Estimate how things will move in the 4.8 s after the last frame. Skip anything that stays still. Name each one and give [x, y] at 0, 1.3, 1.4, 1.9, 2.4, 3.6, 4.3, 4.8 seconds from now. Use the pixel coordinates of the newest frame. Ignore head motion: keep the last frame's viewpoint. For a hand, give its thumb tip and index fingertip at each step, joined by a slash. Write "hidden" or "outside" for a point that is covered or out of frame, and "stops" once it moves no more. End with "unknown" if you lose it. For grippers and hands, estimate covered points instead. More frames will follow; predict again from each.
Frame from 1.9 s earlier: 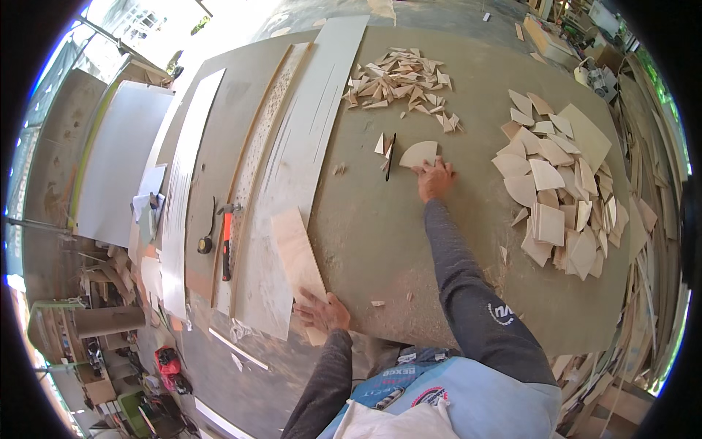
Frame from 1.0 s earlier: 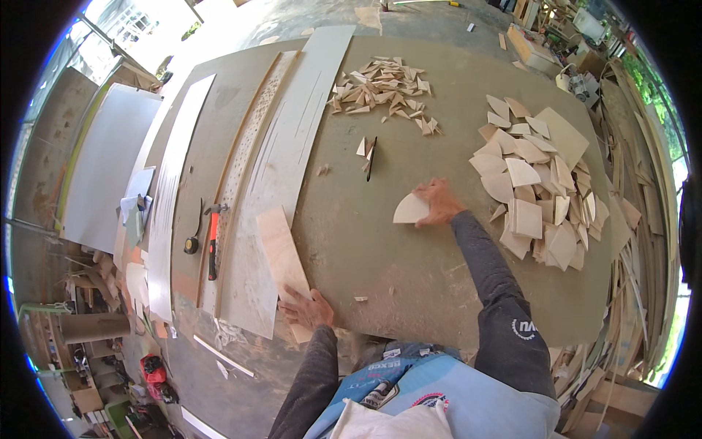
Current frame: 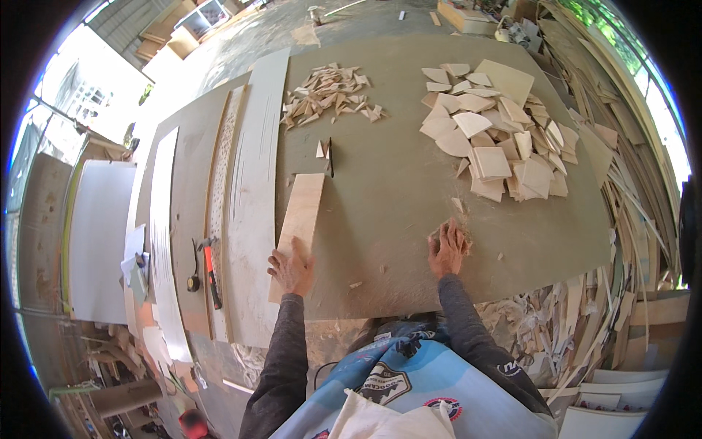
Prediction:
long rectangular plywood strip: [297, 233] [267, 189] [265, 219] [277, 188] [271, 209] [285, 266] stops
square plywood piece: [491, 162] [491, 162] [491, 162] [491, 162] [491, 162] [491, 161] [427, 186] [374, 210]
left hand: [311, 260]/[292, 239] [273, 224]/[256, 207] [273, 257]/[254, 237] [287, 211]/[270, 196] [288, 237]/[265, 226] [322, 290]/[275, 285] [327, 300]/[277, 283] [331, 302]/[279, 287]
right hand: [431, 240]/[444, 226] [431, 241]/[443, 226] [431, 242]/[443, 227] [431, 241]/[443, 225] [430, 239]/[442, 225] [481, 177]/[492, 147] [415, 193]/[439, 183] [387, 230]/[389, 204]

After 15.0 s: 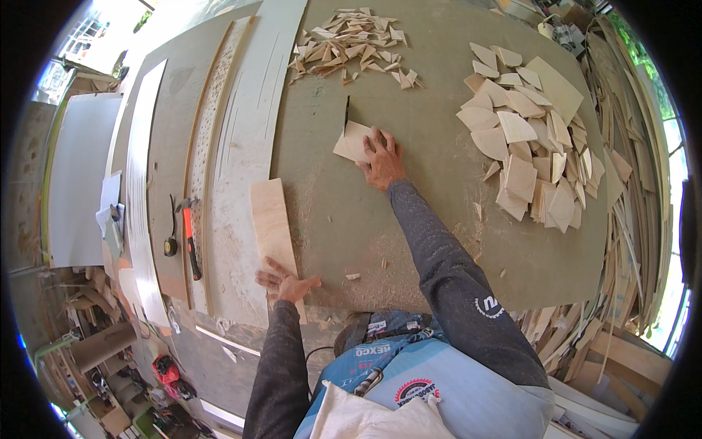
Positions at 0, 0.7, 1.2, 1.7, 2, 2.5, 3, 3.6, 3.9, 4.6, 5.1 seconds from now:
square plywood piece: [355, 144] [355, 134] [357, 130] [357, 126] [357, 124] [358, 141] [358, 146] [356, 221] [354, 238] [368, 152] [364, 147]
left hand: [319, 282]/[263, 262] [320, 282]/[262, 263] [319, 281]/[262, 262] [319, 280]/[263, 261] [321, 281]/[263, 261] [321, 280]/[264, 261] [321, 280]/[264, 260] [307, 258]/[282, 255] [331, 255]/[342, 254] [302, 263]/[274, 256] [303, 265]/[274, 257]
right hand: [360, 164]/[367, 141] [360, 154]/[367, 131] [360, 151]/[367, 127] [361, 148]/[367, 124] [362, 146]/[367, 122] [364, 164]/[367, 138] [365, 169]/[367, 145] [365, 252]/[367, 212] [363, 269]/[364, 229] [370, 175]/[377, 149] [369, 170]/[370, 144]

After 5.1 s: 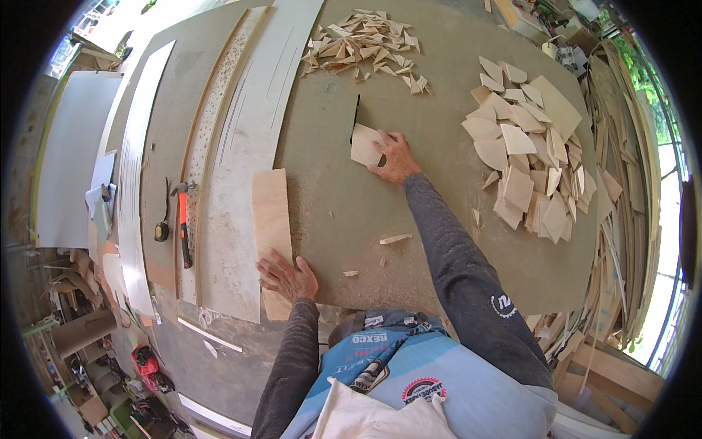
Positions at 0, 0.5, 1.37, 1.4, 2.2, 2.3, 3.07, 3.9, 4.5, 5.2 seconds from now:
right hand: [371, 169]/[375, 144] [369, 169]/[375, 145] [366, 166]/[373, 142] [366, 166]/[373, 141] [365, 167]/[372, 143] [365, 168]/[372, 145] [363, 168]/[371, 145] [362, 164]/[374, 144] stops

